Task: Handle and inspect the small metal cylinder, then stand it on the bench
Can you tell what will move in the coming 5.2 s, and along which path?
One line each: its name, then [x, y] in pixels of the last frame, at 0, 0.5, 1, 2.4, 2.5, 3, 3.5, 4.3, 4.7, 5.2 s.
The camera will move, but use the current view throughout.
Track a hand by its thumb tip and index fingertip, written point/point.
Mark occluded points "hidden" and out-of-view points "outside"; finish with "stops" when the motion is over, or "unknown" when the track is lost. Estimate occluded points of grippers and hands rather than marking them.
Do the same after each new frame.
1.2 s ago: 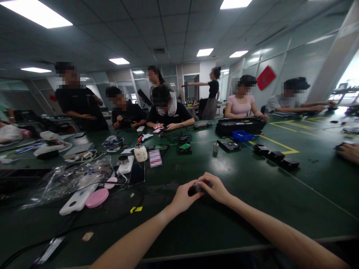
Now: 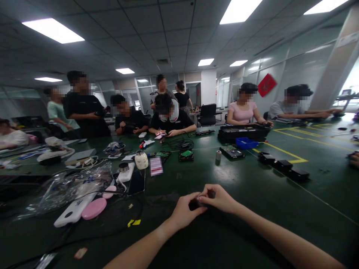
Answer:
left hand: [206, 208]/[207, 195] [206, 210]/[205, 196] [206, 211]/[207, 198] [203, 202]/[205, 198] [204, 201]/[205, 199] [190, 198]/[190, 192] [201, 196]/[201, 194] [206, 212]/[201, 189] [206, 212]/[203, 198] [207, 212]/[203, 197]
right hand: [199, 200]/[202, 200] [215, 206]/[213, 204] [208, 196]/[206, 195] [201, 211]/[201, 204] [201, 210]/[201, 204] [202, 211]/[199, 201] [201, 212]/[200, 203] [207, 207]/[200, 199] [204, 202]/[200, 194] [215, 196]/[216, 197]

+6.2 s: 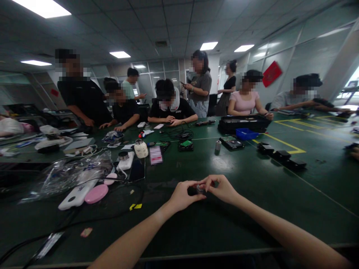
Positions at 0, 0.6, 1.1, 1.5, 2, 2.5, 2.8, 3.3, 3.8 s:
right hand: [202, 186]/[206, 192] [201, 188]/[199, 184] [214, 184]/[217, 186] [212, 186]/[218, 187] [203, 185]/[210, 190] [203, 186]/[207, 185] [201, 187]/[203, 189] [215, 190]/[217, 189] [207, 182]/[213, 185]

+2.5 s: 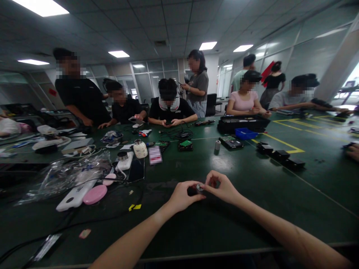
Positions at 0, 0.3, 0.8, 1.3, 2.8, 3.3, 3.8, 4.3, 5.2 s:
right hand: [202, 186]/[206, 185] [201, 187]/[203, 189] [215, 189]/[217, 189] [207, 182]/[213, 185] [215, 189]/[213, 184] [202, 185]/[204, 185] [204, 182]/[205, 175] [210, 177]/[211, 176] [200, 188]/[202, 188]

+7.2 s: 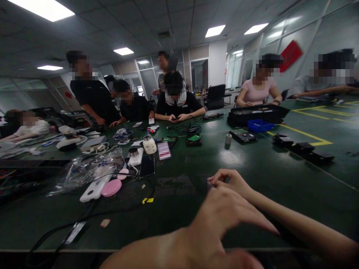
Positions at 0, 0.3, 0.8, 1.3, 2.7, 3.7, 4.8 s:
right hand: [213, 181]/[214, 182] [215, 180]/[215, 175] [225, 172]/[225, 171] [224, 172]/[225, 173] [228, 177]/[239, 177] [212, 182]/[222, 185] [228, 176]/[227, 172]

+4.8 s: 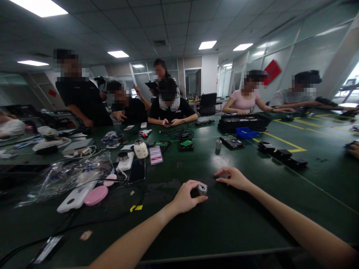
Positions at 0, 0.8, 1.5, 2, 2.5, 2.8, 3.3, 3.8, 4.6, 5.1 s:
right hand: [218, 181]/[216, 177] [203, 185]/[204, 186] [218, 180]/[222, 190] [206, 189]/[202, 185] [215, 176]/[214, 175] [215, 181]/[212, 176] [204, 187]/[204, 180] [205, 184]/[203, 176] [215, 179]/[212, 172] [210, 180]/[208, 173]

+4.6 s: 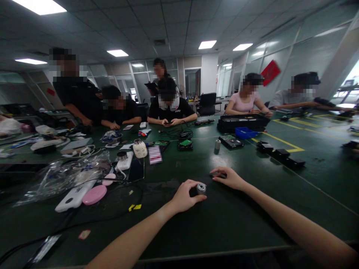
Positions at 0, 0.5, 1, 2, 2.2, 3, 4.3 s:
right hand: [214, 178]/[211, 171] [209, 180]/[207, 172] [203, 187]/[200, 184] [203, 190]/[202, 184] [204, 184]/[205, 180] [211, 180]/[209, 174] [205, 189]/[200, 184]

